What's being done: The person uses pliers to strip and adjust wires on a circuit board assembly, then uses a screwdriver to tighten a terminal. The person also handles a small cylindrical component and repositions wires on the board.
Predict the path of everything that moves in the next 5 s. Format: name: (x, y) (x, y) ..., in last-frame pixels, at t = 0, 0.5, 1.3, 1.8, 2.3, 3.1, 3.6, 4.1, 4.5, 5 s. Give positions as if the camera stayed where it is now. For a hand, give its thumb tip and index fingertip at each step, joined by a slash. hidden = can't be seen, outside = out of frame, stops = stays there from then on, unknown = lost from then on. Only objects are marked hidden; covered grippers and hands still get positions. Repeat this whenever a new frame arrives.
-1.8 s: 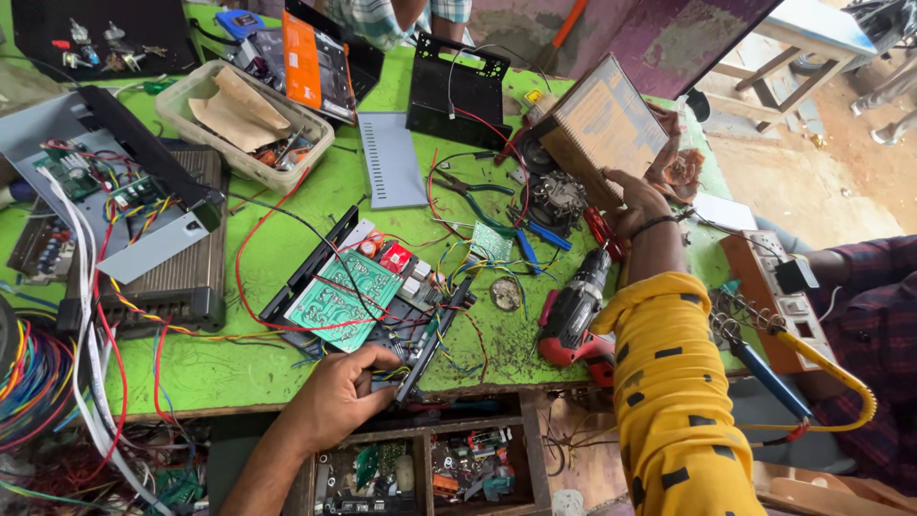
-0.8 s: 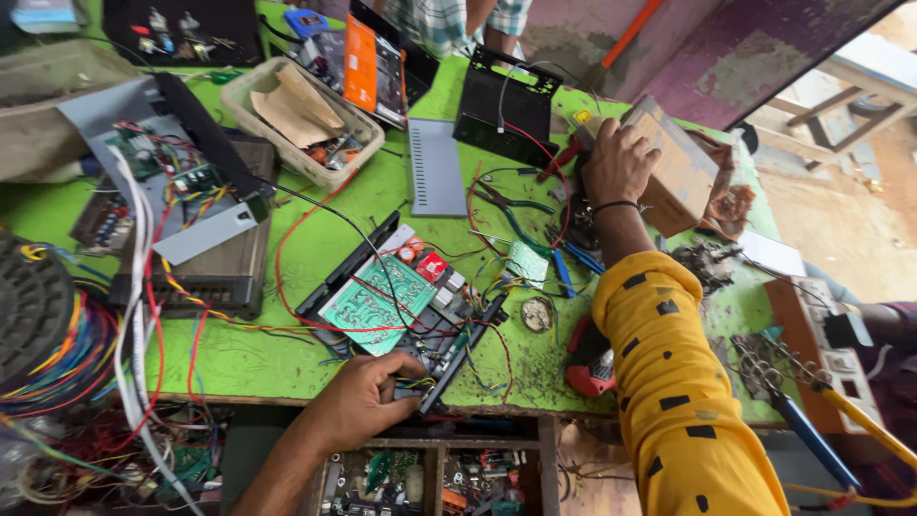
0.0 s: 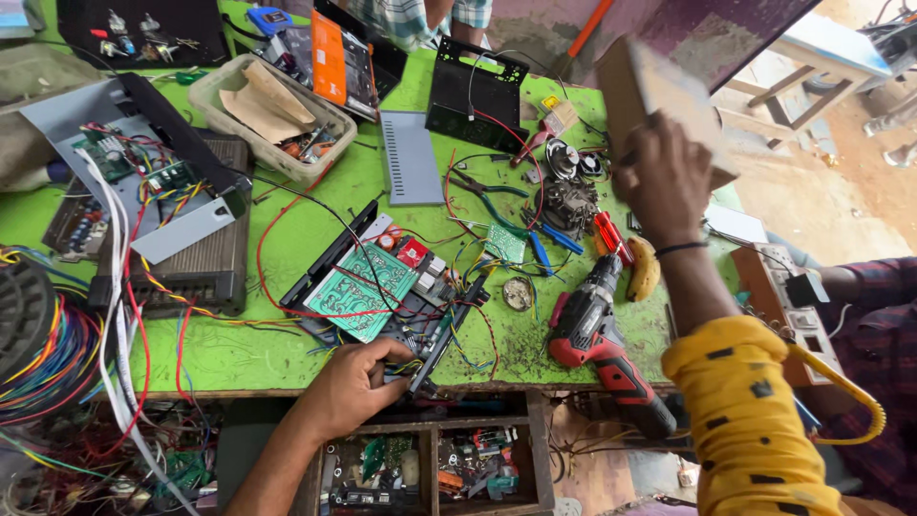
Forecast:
brown wooden box: (662, 115) (618, 207) stops
blue-handled wire cutters: (547, 242) (544, 241) (627, 361) (420, 443) (420, 429) (426, 443) (422, 444) (484, 453) (608, 283) (567, 260)
black chassis with green circuit board: (381, 297) (386, 297) (376, 285) (359, 289) (370, 286) (370, 301) (369, 303) (369, 305) (377, 298) (386, 301)
left hand: (408, 389)/(407, 362) (404, 387)/(412, 363) (416, 400)/(409, 339) (393, 412)/(387, 353) (404, 408)/(398, 348) (405, 425)/(400, 364) (404, 426)/(399, 367) (400, 431)/(398, 372) (407, 415)/(406, 361) (417, 418)/(416, 367)
right hand: (615, 161)/(629, 121) (526, 263)/(565, 226) (670, 380)/(632, 337) (417, 487)/(423, 403) (407, 461)/(424, 437) (409, 466)/(426, 458) (412, 469)/(427, 457) (478, 475)/(488, 469) (590, 298)/(617, 290) (461, 428)/(463, 416)

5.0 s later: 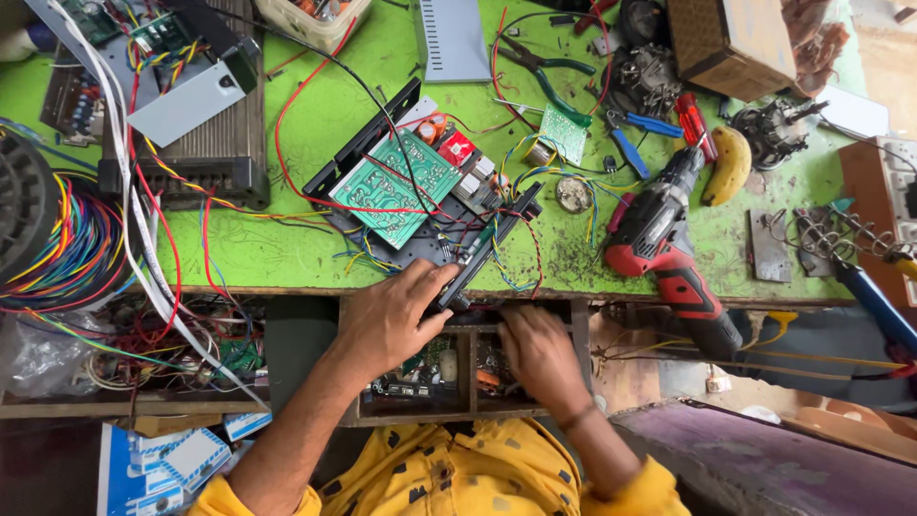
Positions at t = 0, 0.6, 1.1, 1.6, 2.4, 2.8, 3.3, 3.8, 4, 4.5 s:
red and dark-handled long-nose pliers: hidden hidden hidden (525, 442) (481, 350) (480, 354) (478, 350) (476, 348) stops
left hand: (451, 314)/(450, 263) (456, 318)/(459, 262) (454, 323)/(454, 268) (460, 332)/(453, 273) (452, 336)/(449, 278) (449, 337)/(449, 279) (453, 339)/(447, 277) (450, 336)/(446, 275) (449, 335)/(445, 274) (444, 331)/(443, 269)
right hand: (496, 326)/(499, 314) (504, 322)/(530, 320) (537, 474)/(533, 484) (526, 440)/(521, 453) (472, 391)/(493, 396) (467, 395)/(492, 397) (467, 388)/(490, 387) (465, 383)/(488, 379) (467, 386)/(488, 382) (459, 389)/(478, 384)

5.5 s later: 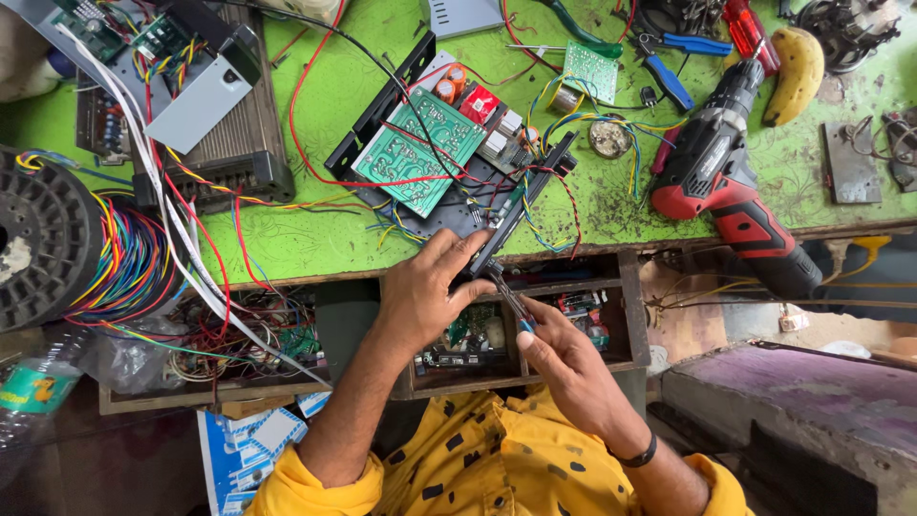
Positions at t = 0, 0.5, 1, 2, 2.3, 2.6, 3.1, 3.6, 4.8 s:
right hand: (524, 337)/(525, 359) (518, 341)/(526, 311) (521, 343)/(544, 364) (523, 338)/(519, 342) (515, 343)/(526, 347) (506, 342)/(521, 350) (507, 342)/(532, 359) (499, 335)/(527, 341) (510, 339)/(522, 331)

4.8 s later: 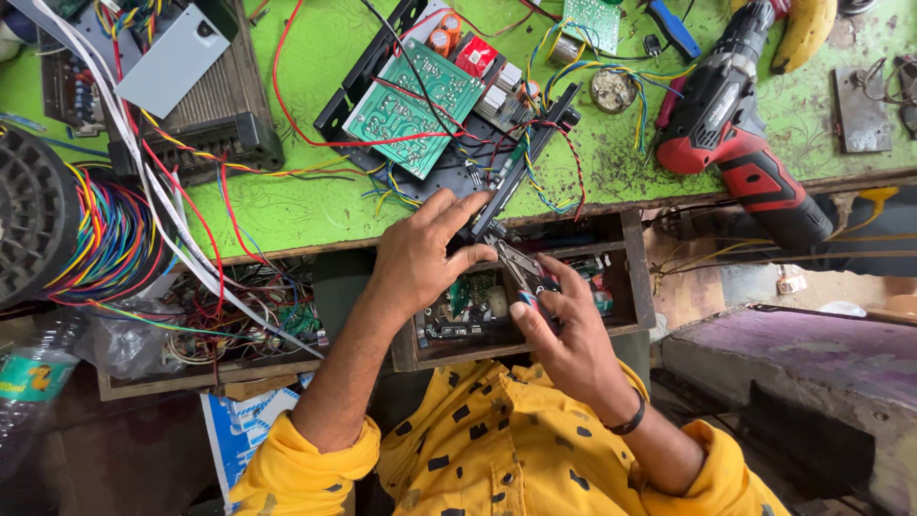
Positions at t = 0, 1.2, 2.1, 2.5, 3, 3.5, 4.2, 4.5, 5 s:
red and dark-handled long-nose pliers: (524, 272) (560, 267) (671, 13) stops
black chassis with green circuit board: (437, 113) (438, 106) (428, 111) (434, 107) (438, 104) (446, 99) (447, 97) stops
left hand: (497, 256)/(485, 190) (492, 263)/(478, 186) (458, 226)/(468, 194) (463, 223)/(474, 203) (470, 222)/(477, 205) (472, 218)/(478, 195) (468, 211)/(475, 194) stops
right hand: (515, 312)/(526, 303) (550, 308)/(577, 296) (477, 256)/(493, 231) (483, 232)/(489, 220) (492, 229)/(499, 216) (494, 225)/(504, 214) (494, 225)/(507, 213) (493, 218)/(507, 210) (496, 216)/(507, 205)

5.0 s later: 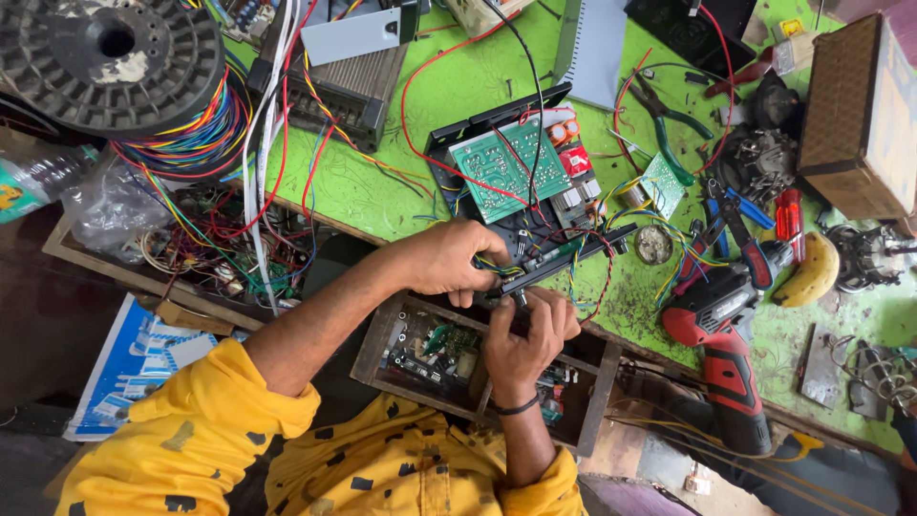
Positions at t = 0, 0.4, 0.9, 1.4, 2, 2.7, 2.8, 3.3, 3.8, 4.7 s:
red and dark-handled long-nose pliers: (721, 229) (721, 229) (721, 229) (721, 229) (721, 229) (719, 229) (743, 212) (895, 213) (752, 270) (552, 348)
left hand: (491, 281)/(508, 268) (495, 283)/(506, 278) (504, 281)/(503, 281) (501, 283)/(512, 271) (499, 280)/(507, 272) (502, 281)/(510, 272) (504, 278)/(513, 268) (505, 278)/(509, 273) (498, 285)/(505, 283) (512, 292)/(520, 287)
right hand: (507, 300)/(521, 297) (509, 301)/(524, 300) (506, 304)/(526, 298) (510, 302)/(524, 302) (507, 298)/(524, 298) (738, 217)/(764, 223) (751, 207)/(765, 220) outside/(907, 233) unknown

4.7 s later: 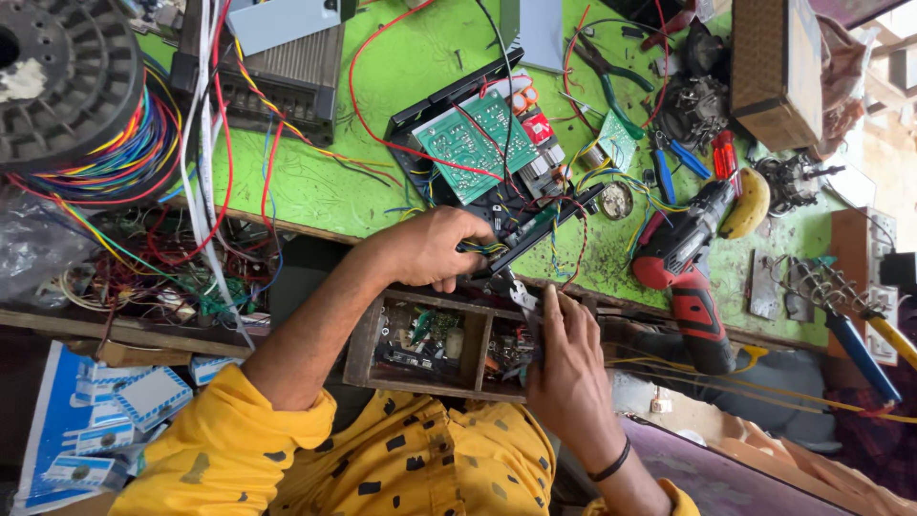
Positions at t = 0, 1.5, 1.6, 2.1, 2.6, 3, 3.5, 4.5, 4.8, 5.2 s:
red and dark-handled long-nose pliers: (530, 311) (512, 318) (511, 318) (512, 320) (513, 320) (510, 320) (513, 319) (499, 318) (483, 320) (480, 319)
black chassis with green circuit board: (493, 155) (493, 163) (493, 164) (495, 164) (497, 165) (496, 165) (495, 165) (472, 163) stops
left hand: (484, 264)/(490, 257) (484, 270)/(491, 264) (484, 271)/(491, 265) (485, 274)/(489, 267) (487, 275)/(492, 266) (486, 275)/(491, 266) (486, 275)/(490, 266) (458, 269)/(465, 268) stops
right hand: (540, 368)/(547, 292) (517, 348)/(507, 357) (513, 350)/(503, 363) (507, 353)/(500, 363) (512, 352)/(508, 369) (512, 353)/(512, 382) (511, 353)/(513, 376) (482, 347)/(508, 351) (474, 351)/(481, 355) (483, 348)/(481, 382)

